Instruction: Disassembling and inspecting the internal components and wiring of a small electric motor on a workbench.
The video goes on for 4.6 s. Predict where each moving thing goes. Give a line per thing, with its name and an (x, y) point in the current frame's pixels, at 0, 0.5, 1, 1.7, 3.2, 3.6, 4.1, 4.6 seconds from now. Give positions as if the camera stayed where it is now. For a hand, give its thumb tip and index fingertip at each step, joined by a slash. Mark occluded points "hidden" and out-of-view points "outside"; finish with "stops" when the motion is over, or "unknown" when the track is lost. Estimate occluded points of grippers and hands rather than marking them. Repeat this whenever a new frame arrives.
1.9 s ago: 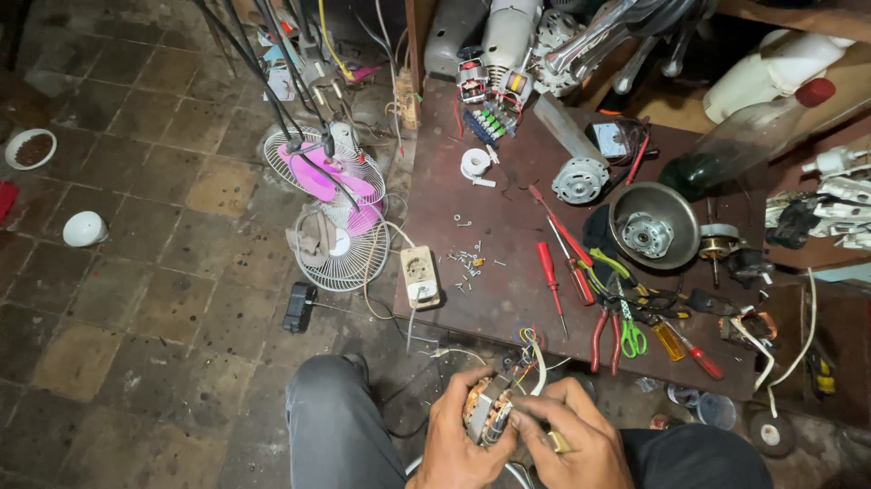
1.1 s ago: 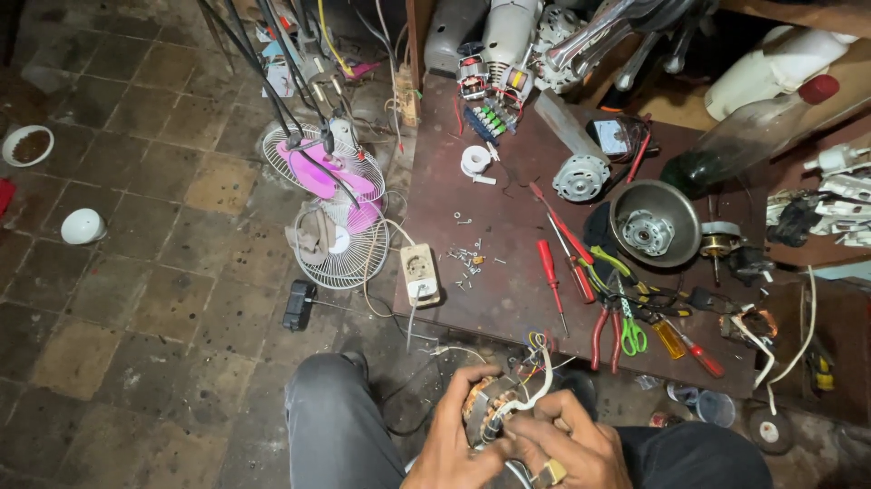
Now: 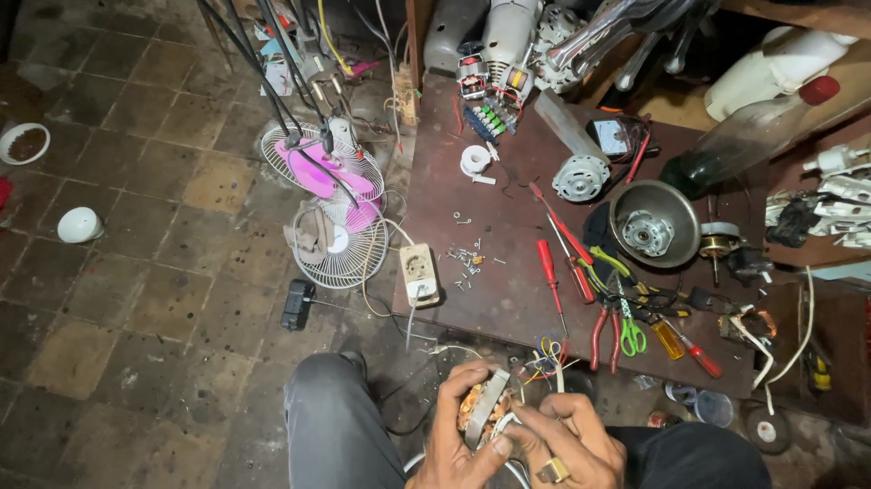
copper-wound motor stator with wires: (487, 407) (488, 407) (488, 406) (500, 414) (515, 426) (516, 426) (516, 428) (502, 407)
flat wooden stick: (551, 471) (561, 478) (563, 481) (588, 443) (583, 453) (582, 453) (589, 454) (601, 447)
left hand: (502, 436)/(489, 374) (503, 443)/(486, 377) (503, 442)/(482, 374) (524, 442)/(485, 386) (534, 457)/(503, 407) (535, 465)/(503, 406) (540, 460)/(504, 406) (518, 430)/(509, 377)
right hand: (518, 416)/(516, 406) (517, 422)/(516, 413) (519, 428)/(519, 415) (531, 428)/(520, 410) (537, 435)/(524, 407) (532, 443)/(525, 421) (528, 439)/(525, 416) (543, 426)/(545, 413)

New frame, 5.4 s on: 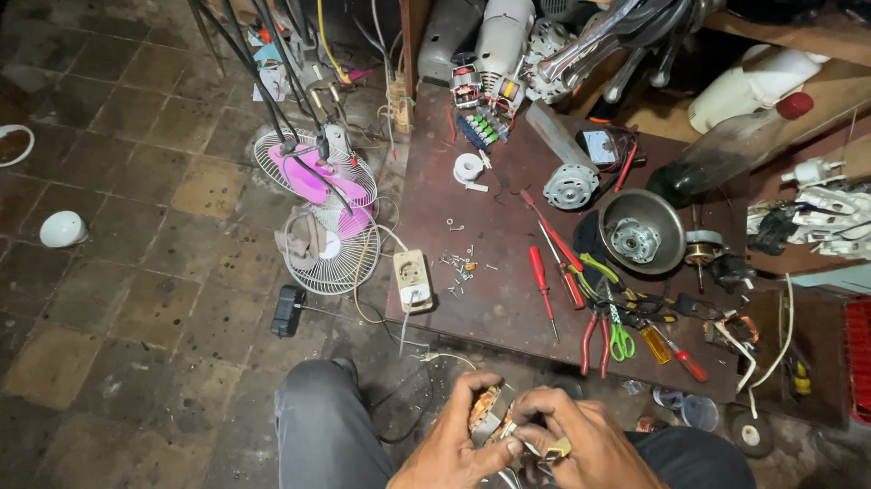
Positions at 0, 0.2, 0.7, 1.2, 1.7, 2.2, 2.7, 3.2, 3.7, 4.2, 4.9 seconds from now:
flat wooden stick: (557, 450) (551, 451) (538, 446) (526, 437) (570, 426) (557, 435) (554, 429) (564, 433) (567, 435) (564, 437) (564, 443)
left hand: (516, 437)/(501, 383) (513, 434)/(496, 380) (514, 438)/(498, 385) (511, 434)/(495, 384) (515, 427)/(486, 374) (516, 433)/(483, 379) (520, 441)/(488, 382) (522, 441)/(489, 383) (521, 437)/(493, 381) (521, 438)/(492, 379) (478, 439)/(502, 382)
right hand: (529, 430)/(515, 413) (531, 433)/(516, 417) (560, 445)/(509, 414) (552, 447)/(512, 412) (523, 417)/(528, 403) (518, 418)/(516, 413) (517, 424)/(511, 416) (523, 422)/(522, 424) stops

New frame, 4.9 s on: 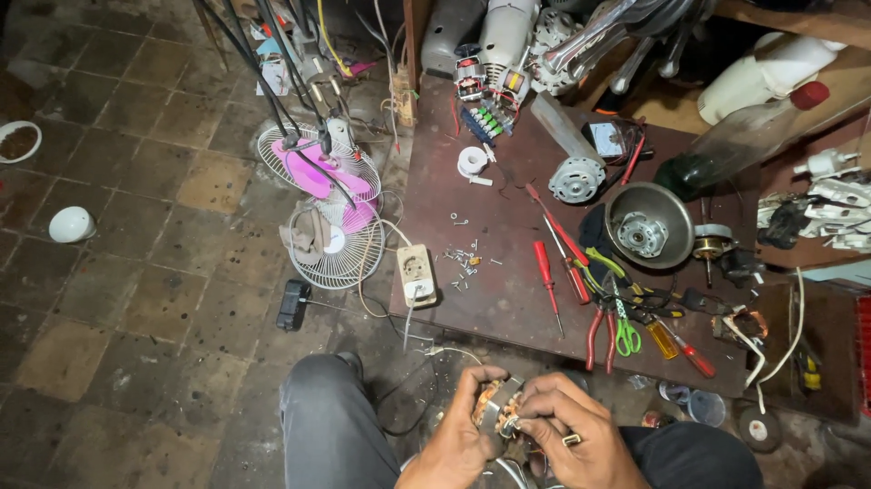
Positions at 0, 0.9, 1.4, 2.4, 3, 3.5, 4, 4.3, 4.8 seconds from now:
flat wooden stick: (569, 440) (546, 460) (553, 447) (559, 436) (543, 441) (555, 422) (574, 434) (567, 439) (567, 437)
left hand: (482, 437)/(506, 378) (477, 406)/(491, 374) (459, 406)/(496, 378) (460, 387)/(503, 387) (475, 393)/(493, 384) (472, 402)/(503, 392) (459, 386)/(511, 400) (458, 387)/(508, 399) (456, 404)/(496, 379)
right hand: (526, 418)/(523, 424) (518, 424)/(518, 420) (529, 418)/(523, 402) (524, 419)/(531, 412) (519, 425)/(513, 413) (522, 420)/(522, 425) (528, 432)/(517, 416) (526, 434)/(517, 425) (517, 427)/(509, 418)

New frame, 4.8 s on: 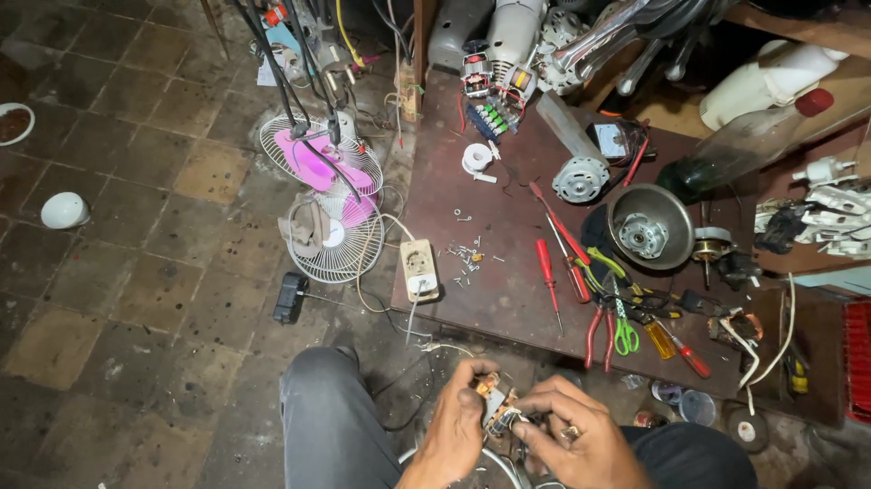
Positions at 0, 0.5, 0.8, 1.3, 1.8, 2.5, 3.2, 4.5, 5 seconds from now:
copper-wound motor stator with wires: (497, 406) (489, 394) (494, 401) (496, 409) (500, 410) (491, 327) (508, 280) (514, 291) (533, 275)
flat wooden stick: (569, 432) (558, 435) (560, 437) (543, 434) (553, 414) (582, 326) (554, 289) (589, 306) (555, 275)
left hand: (462, 397)/(498, 373) (458, 391)/(483, 362) (477, 370)/(491, 368) (490, 376)/(493, 376) (495, 372)/(495, 386) (486, 300)/(504, 314) (493, 245)/(519, 274) (495, 286)/(478, 282) (533, 259)/(524, 267)
right hand: (519, 421)/(512, 412) (510, 414)/(504, 406) (517, 412)/(513, 393) (546, 423)/(510, 399) (516, 395)/(510, 396) (572, 309)/(563, 290) (525, 285)/(524, 267) (574, 309)/(577, 292) (559, 292)/(547, 264)

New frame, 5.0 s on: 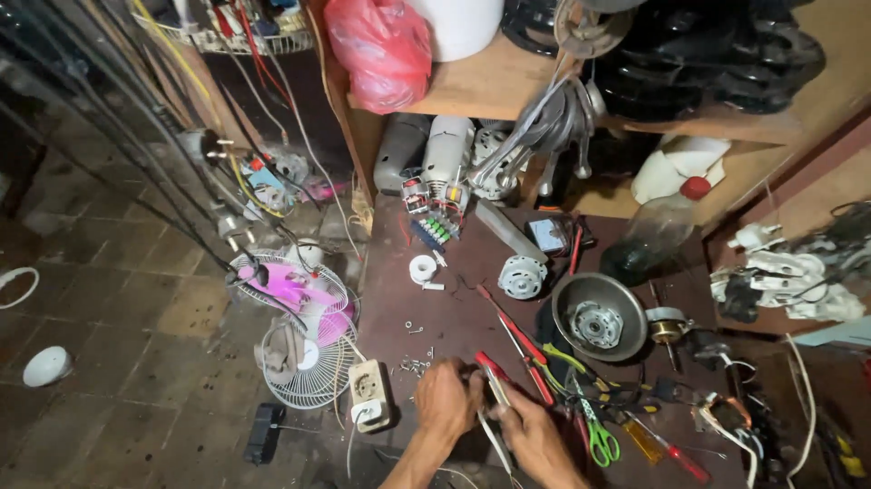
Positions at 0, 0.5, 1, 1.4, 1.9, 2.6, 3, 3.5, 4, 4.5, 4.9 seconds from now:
copper-wound motor stator with wires: (475, 391) (464, 405) stops
flat wooden stick: (497, 388) (487, 398) (480, 397) (476, 395) (474, 402) (478, 398) (482, 415) (480, 416) stops
left hand: (472, 373)/(467, 383) (449, 387)/(440, 390) (455, 373)/(454, 386) stops
right hand: (501, 408)/(489, 377) (491, 413)/(485, 383) (483, 405)/(478, 385) (478, 403)/(473, 380) (477, 405)/(471, 381) (479, 401)/(477, 380) (481, 400)/(475, 384) (477, 400)/(473, 387) stops

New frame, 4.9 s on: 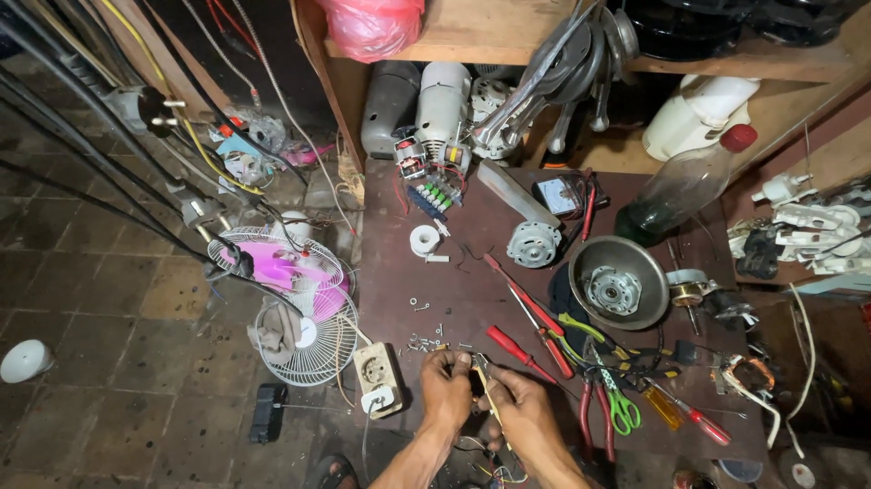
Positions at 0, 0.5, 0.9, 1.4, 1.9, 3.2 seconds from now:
right hand: (489, 383)/(485, 365) (488, 383)/(484, 365) (488, 384)/(483, 365) (488, 385)/(484, 364) (487, 382)/(483, 366) (498, 402)/(493, 381)

